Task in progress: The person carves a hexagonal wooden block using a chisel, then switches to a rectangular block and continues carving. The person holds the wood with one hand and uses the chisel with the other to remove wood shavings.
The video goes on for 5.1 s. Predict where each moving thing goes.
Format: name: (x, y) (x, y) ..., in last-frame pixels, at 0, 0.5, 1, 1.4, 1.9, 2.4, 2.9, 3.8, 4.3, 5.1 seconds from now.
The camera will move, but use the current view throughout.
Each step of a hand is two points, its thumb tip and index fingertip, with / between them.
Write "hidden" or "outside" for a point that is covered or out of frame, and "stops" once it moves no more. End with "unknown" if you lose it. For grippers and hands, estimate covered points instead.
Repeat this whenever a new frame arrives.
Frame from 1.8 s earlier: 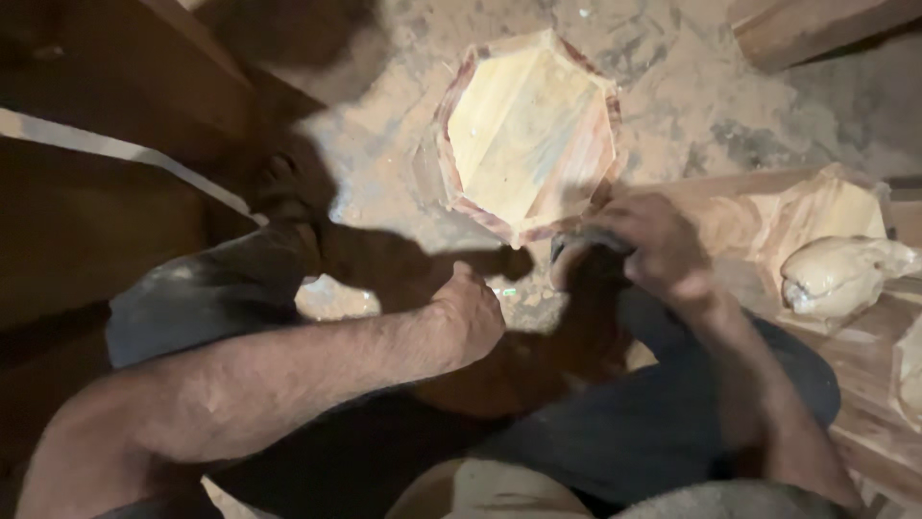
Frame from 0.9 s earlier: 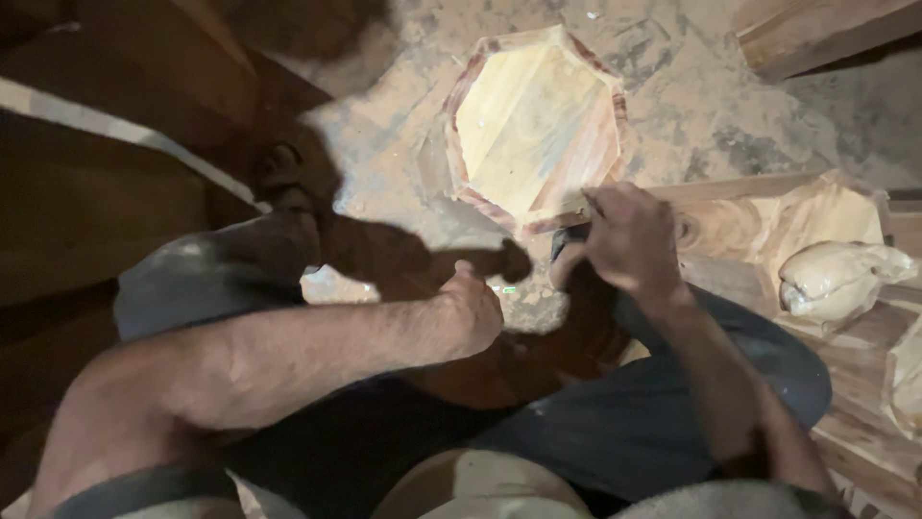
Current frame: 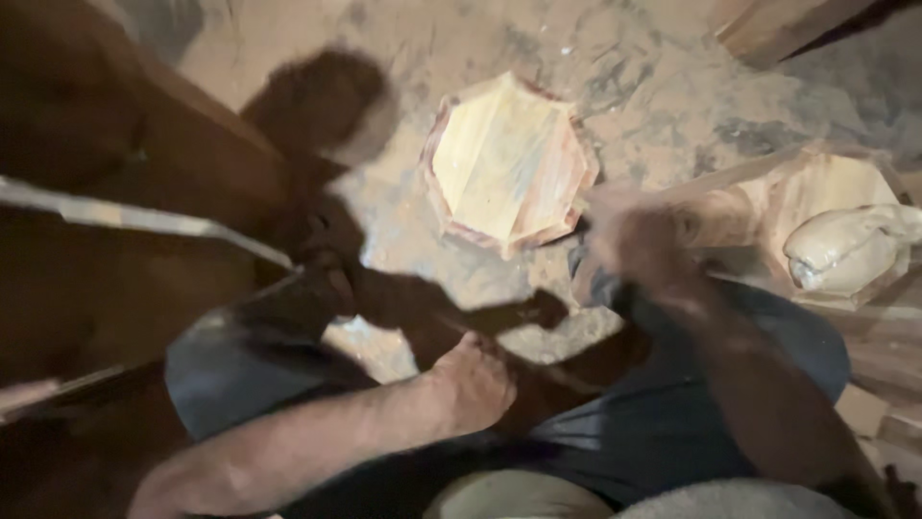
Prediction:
octagonal wooden block: (509, 166) (509, 166) (509, 166) (509, 166) (509, 166) (509, 166) (509, 166) (509, 166) (509, 166) (493, 145)
small metal scraper blade: (558, 231) (546, 239) (509, 259) (508, 242) (475, 231) (497, 241) (487, 237) (508, 239) (628, 192) (568, 144)
left hand: (485, 402)/(489, 380) (476, 352)/(484, 334) (484, 342)/(494, 309) (469, 334)/(480, 295) (480, 347)/(493, 307) (485, 344)/(501, 305) (483, 345)/(498, 312) (472, 330)/(482, 308) (406, 181)/(400, 173) (464, 223)/(426, 167)
right hand: (602, 221)/(591, 208) (547, 250)/(531, 233) (526, 263)/(504, 245) (535, 245)/(510, 233) (489, 239)/(475, 221) (498, 239)/(497, 229) (501, 237)/(485, 233) (530, 242)/(497, 234) (627, 197)/(611, 198) (569, 137)/(560, 135)

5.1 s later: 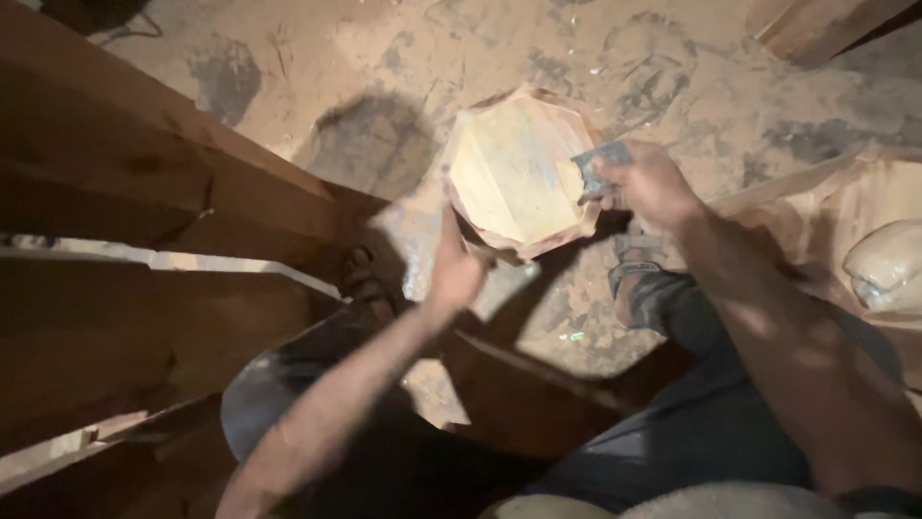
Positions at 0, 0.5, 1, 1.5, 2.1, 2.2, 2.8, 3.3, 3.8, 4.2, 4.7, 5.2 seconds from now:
small metal scraper blade: (599, 167) (598, 159) (575, 255) (572, 245) (572, 261) (576, 260) (550, 262) (542, 272) (534, 254) (540, 260) (576, 258) (594, 249)
left hand: (497, 254)/(459, 201) (537, 321)/(489, 256) (517, 329)/(523, 301) (519, 329)/(527, 300) (527, 319)/(534, 293) (524, 319)/(529, 292) (522, 347)/(530, 321) (523, 366)/(529, 347) (524, 359)/(531, 339) (530, 353)/(540, 325) (525, 339)/(528, 322) (517, 350)/(526, 326)
right hand: (599, 161)/(590, 159) (598, 156)/(587, 143) (605, 257)/(586, 254) (583, 260)/(575, 249) (599, 268)/(563, 245) (605, 271)/(563, 247) (578, 269)/(545, 252) (556, 273)/(532, 263) (546, 266)/(526, 254) (564, 271)/(545, 259) (594, 261)/(556, 244) (621, 249)/(586, 236)

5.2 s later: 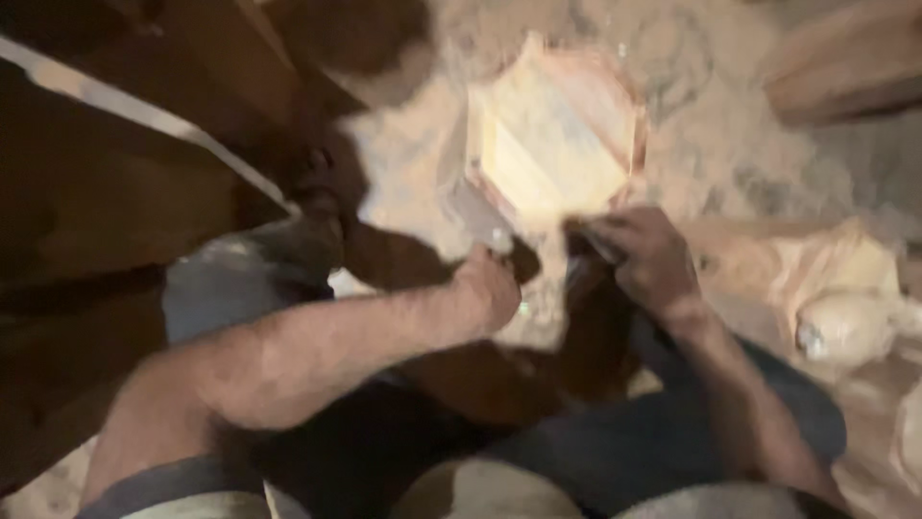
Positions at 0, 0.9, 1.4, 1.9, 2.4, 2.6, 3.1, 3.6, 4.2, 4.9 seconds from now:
small metal scraper blade: (596, 239) (558, 213) (557, 222) (557, 233) (542, 234) (573, 241) (696, 204) (700, 168) (610, 123) (519, 95)
left hand: (475, 314)/(487, 291) (477, 321)/(486, 301) (474, 317)/(485, 299) (474, 321)/(487, 300) (469, 313)/(480, 296) (463, 304)/(470, 285) (449, 303)/(452, 263) (439, 293)/(445, 267) (489, 361)/(477, 339) (514, 320)/(516, 304)
right hand: (620, 248)/(594, 225) (561, 211)/(556, 206) (531, 223)/(519, 217) (565, 209)/(545, 207) (553, 236)/(530, 227) (588, 261)/(562, 232) (681, 211)/(679, 194) (679, 178)/(677, 151) (598, 130)/(595, 114) (519, 99)/(516, 86)

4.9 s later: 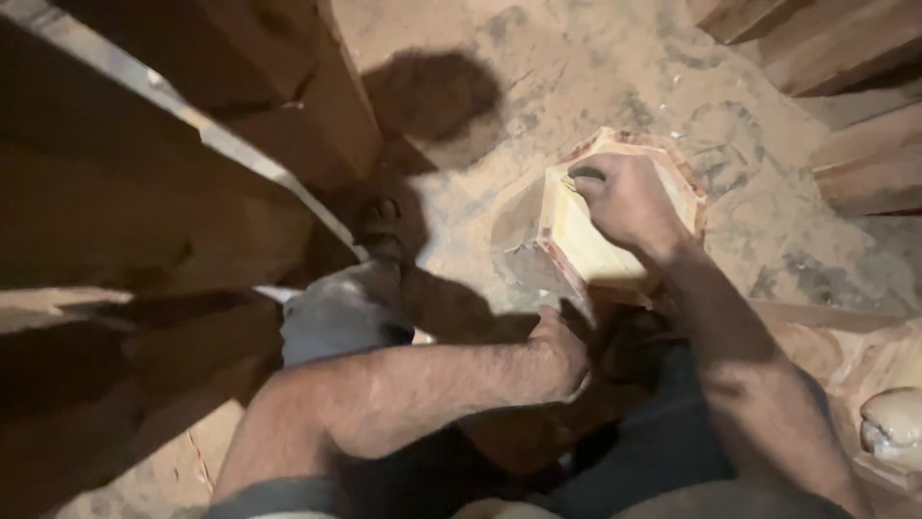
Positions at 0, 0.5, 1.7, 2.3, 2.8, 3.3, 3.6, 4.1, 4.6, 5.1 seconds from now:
octagonal wooden block: (608, 216) (608, 216) hidden hidden (578, 205) (641, 169) (607, 138) (564, 134) (534, 134) (549, 132)
small metal scraper blade: (585, 176) (708, 178) hidden hidden hidden (801, 222) (841, 252) (660, 229) (567, 218) (565, 228)
left hand: (560, 383)/(562, 368) (512, 319)/(514, 300) unknown
right hand: (586, 179)/(582, 167) (699, 186)/(697, 170) unknown

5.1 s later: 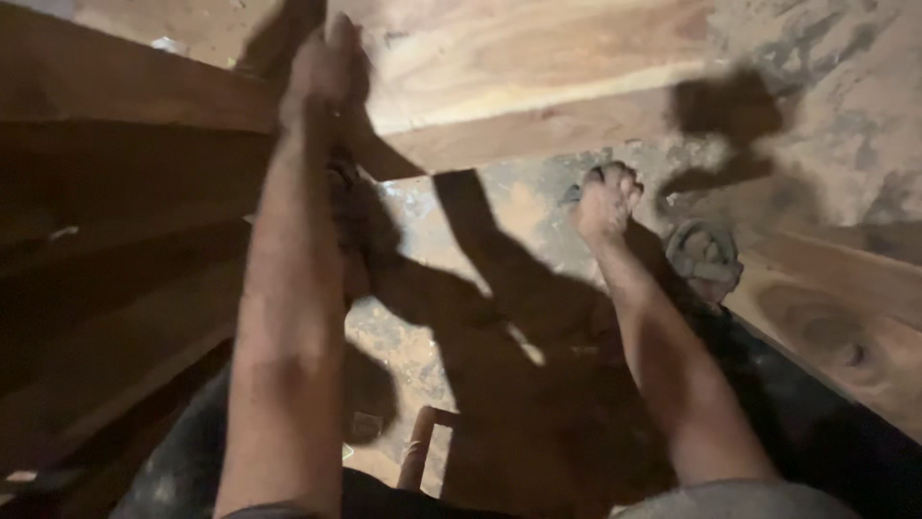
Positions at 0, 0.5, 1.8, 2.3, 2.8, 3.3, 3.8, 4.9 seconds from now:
octagonal wooden block: (526, 72) (542, 167) (521, 198) (524, 183) (526, 127) (538, 127) (538, 117) (519, 134)
small metal scraper blade: (579, 190) (589, 302) (698, 268) (697, 259) (708, 159) (684, 130) hidden (680, 202)
left hand: (350, 10)/(350, 13) (424, 230)/(389, 193) (386, 202)/(362, 195) (382, 166)/(364, 167) (399, 63)/(378, 73) (383, 54)/(360, 52) (392, 47)/(373, 37) (420, 212)/(410, 173)
right hand: (568, 187)/(586, 166) (575, 288)/(573, 279) (697, 267)/(703, 250) (695, 256)/(701, 241) (699, 157)/(705, 141) (700, 128)/(679, 114) (650, 103)/(646, 89) (678, 213)/(666, 196)

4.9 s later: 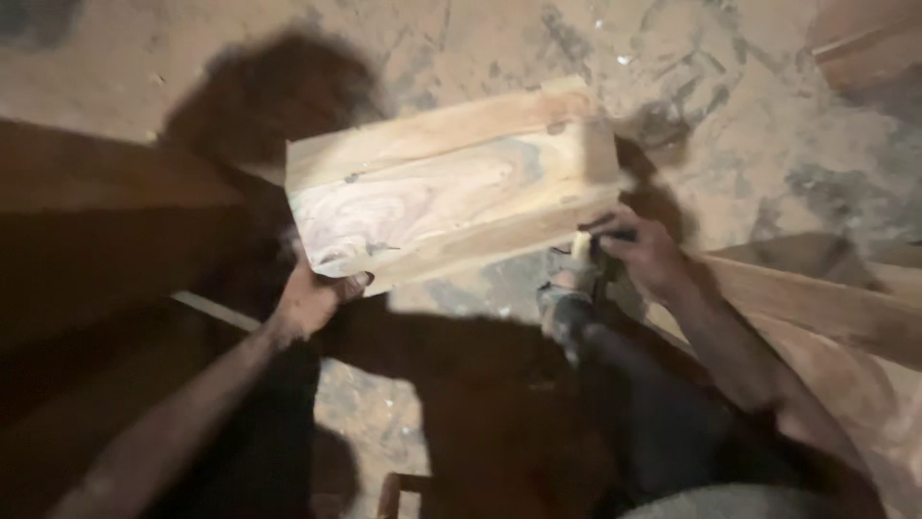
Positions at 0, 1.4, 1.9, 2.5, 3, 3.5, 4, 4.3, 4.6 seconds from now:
octagonal wooden block: (454, 187) (479, 195) (480, 198) (479, 196) (477, 197) (486, 189) (491, 163) (491, 159) (489, 155)
small metal scraper blade: (605, 236) (669, 210) (701, 205) hidden hidden hidden (582, 194) (547, 175) (531, 180)
left hand: (364, 270)/(350, 232) (393, 288)/(355, 174) (389, 287)/(356, 172) (389, 285)/(350, 177) (387, 285)/(350, 178) (409, 292)/(381, 185) (384, 239)/(372, 118) (386, 229)/(371, 107) (389, 224)/(373, 101)
right hand: (605, 247)/(593, 233) (674, 209)/(674, 193) (688, 207)/(699, 193) (639, 208)/(630, 196) (637, 217)/(628, 206) (652, 209)/(636, 193) (583, 201)/(576, 190) (566, 184)/(552, 158) (538, 202)/(523, 177)

